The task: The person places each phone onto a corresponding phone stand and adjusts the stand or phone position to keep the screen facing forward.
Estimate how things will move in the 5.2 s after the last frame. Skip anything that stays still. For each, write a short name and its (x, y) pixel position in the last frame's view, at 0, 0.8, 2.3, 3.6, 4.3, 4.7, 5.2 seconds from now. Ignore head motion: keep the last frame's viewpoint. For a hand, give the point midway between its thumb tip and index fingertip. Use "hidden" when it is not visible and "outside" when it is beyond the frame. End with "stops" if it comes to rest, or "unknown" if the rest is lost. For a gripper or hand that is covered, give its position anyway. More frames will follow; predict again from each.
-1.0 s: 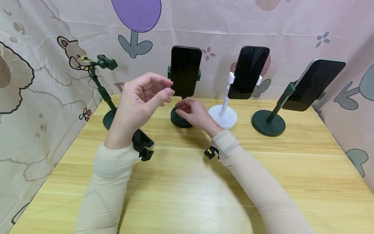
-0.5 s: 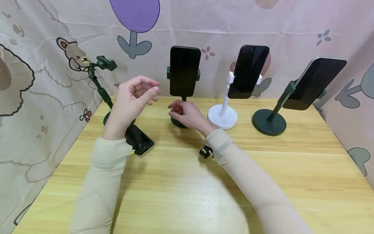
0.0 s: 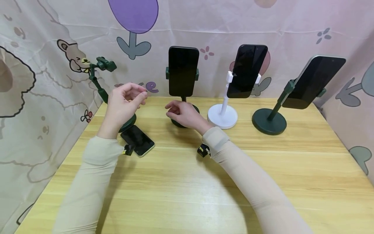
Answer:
left hand: (141, 92) (121, 95) (96, 93) (99, 93) (97, 94) (94, 92) (95, 90)
right hand: (162, 112) (160, 113) (155, 125) (155, 141) (157, 144) stops

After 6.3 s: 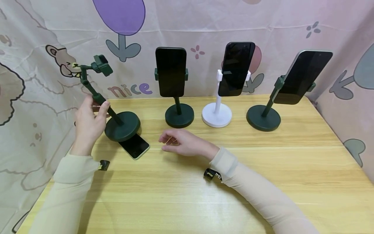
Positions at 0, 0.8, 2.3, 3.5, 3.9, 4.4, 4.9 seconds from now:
empty dark green phone stand: (100, 100) (110, 105) (134, 122) (156, 125) (164, 125) (171, 124) (178, 124)
left hand: (99, 100) (109, 106) (133, 123) (155, 126) (161, 125) (168, 121) (174, 119)
right hand: (157, 147) (164, 147) (177, 148) (189, 147) (191, 147) (194, 144) (197, 147)

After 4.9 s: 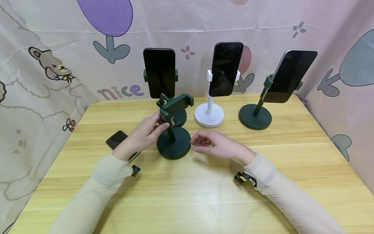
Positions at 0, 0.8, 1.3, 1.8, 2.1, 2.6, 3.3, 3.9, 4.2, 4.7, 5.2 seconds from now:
empty dark green phone stand: (169, 125) (177, 126) (179, 126) (180, 126) stops
left hand: (165, 121) (174, 120) (174, 117) (176, 116) (178, 115) (178, 117) (143, 119) (114, 119) (108, 120) (104, 124) (102, 127)
right hand: (189, 147) (189, 151) (189, 152) (189, 153) (188, 154) (186, 158) (171, 167) (155, 167) (148, 164) (141, 160) (136, 158)

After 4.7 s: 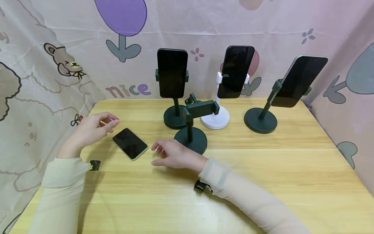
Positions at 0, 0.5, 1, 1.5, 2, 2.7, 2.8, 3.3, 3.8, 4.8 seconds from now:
left hand: (113, 121) (111, 124) (110, 126) (111, 128) (114, 130) (116, 131) (115, 131) (115, 132) (116, 133) (120, 134)
right hand: (147, 158) (143, 155) (139, 153) (133, 151) (132, 152) (132, 153) (132, 153) (133, 152) (132, 154) (135, 155)

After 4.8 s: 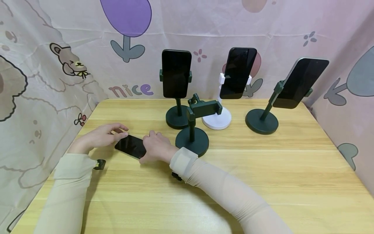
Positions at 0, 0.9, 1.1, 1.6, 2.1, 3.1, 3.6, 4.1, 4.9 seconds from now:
black-screen phone with pale green edge: (133, 147) (134, 147) (135, 147) (136, 146) (138, 146) (143, 149) (149, 151) (148, 152) (140, 156)
left hand: (123, 133) (122, 135) (122, 135) (123, 137) (125, 141) (133, 147) (131, 152) (122, 143) (116, 139)
right hand: (137, 154) (142, 149) (144, 148) (147, 146) (149, 146) (148, 143) (146, 142) (140, 141) (128, 148)

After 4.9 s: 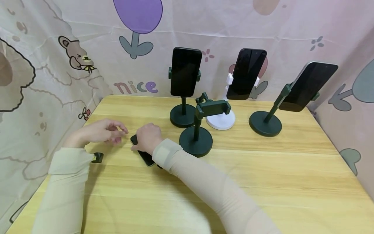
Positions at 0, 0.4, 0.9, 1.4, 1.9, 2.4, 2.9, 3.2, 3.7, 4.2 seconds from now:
black-screen phone with pale green edge: (144, 153) (147, 152) (150, 152) (152, 152) (153, 147) (154, 144) (157, 143) (158, 143) stops
left hand: (120, 135) (122, 134) (121, 135) (122, 133) (123, 134) (124, 134) (125, 134) (126, 135) (128, 135) (131, 136)
right hand: (132, 144) (133, 145) (136, 142) (136, 141) (139, 135) (142, 135) (145, 134) (147, 134) stops

